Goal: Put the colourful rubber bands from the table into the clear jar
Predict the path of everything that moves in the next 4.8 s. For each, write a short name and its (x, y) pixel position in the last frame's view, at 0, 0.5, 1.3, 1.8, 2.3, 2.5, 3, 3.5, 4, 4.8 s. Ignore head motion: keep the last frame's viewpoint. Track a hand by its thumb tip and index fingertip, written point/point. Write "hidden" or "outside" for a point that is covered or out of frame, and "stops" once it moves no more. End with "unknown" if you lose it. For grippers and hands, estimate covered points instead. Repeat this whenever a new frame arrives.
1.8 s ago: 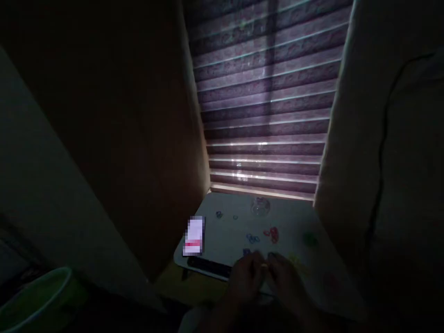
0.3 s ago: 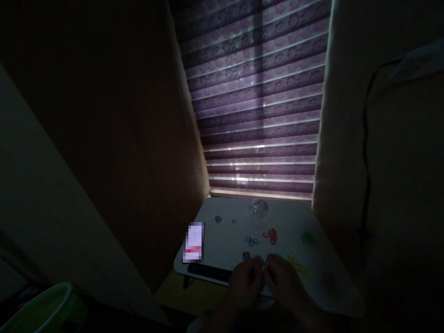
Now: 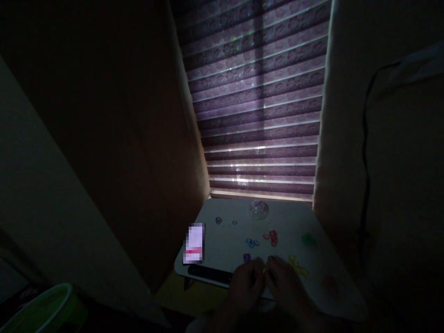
left hand: (263, 272)/(261, 280) (263, 271)/(261, 279) (264, 274)/(263, 281) (264, 273)/(263, 282) (265, 274)/(265, 282) (265, 275)/(265, 282) (268, 275)/(272, 277) (269, 276)/(272, 271) (265, 272)/(264, 276) (262, 269)/(261, 275)

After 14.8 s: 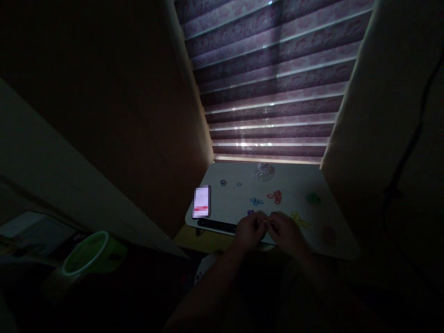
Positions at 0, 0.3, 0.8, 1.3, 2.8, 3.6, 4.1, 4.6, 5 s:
yellow rubber band: (268, 222) (268, 222) (267, 223) (267, 224) (300, 212) hidden hidden hidden hidden
small blue rubber band: (239, 184) (239, 184) (239, 184) (239, 184) (239, 184) (239, 180) (251, 197) (267, 221) (271, 224)
left hand: (265, 223)/(265, 224) (266, 221)/(263, 225) (266, 223)/(263, 227) (266, 222)/(264, 226) (293, 212)/(292, 213) (233, 183)/(234, 182) (240, 182)/(239, 183) (269, 224)/(264, 223) (270, 229)/(265, 227)
right hand: (267, 223)/(270, 227) (268, 222)/(270, 227) (269, 221)/(269, 225) (270, 223)/(270, 227) (265, 233)/(267, 237) (267, 232)/(270, 239) (267, 231)/(271, 237) (270, 222)/(268, 221) (272, 225)/(271, 226)

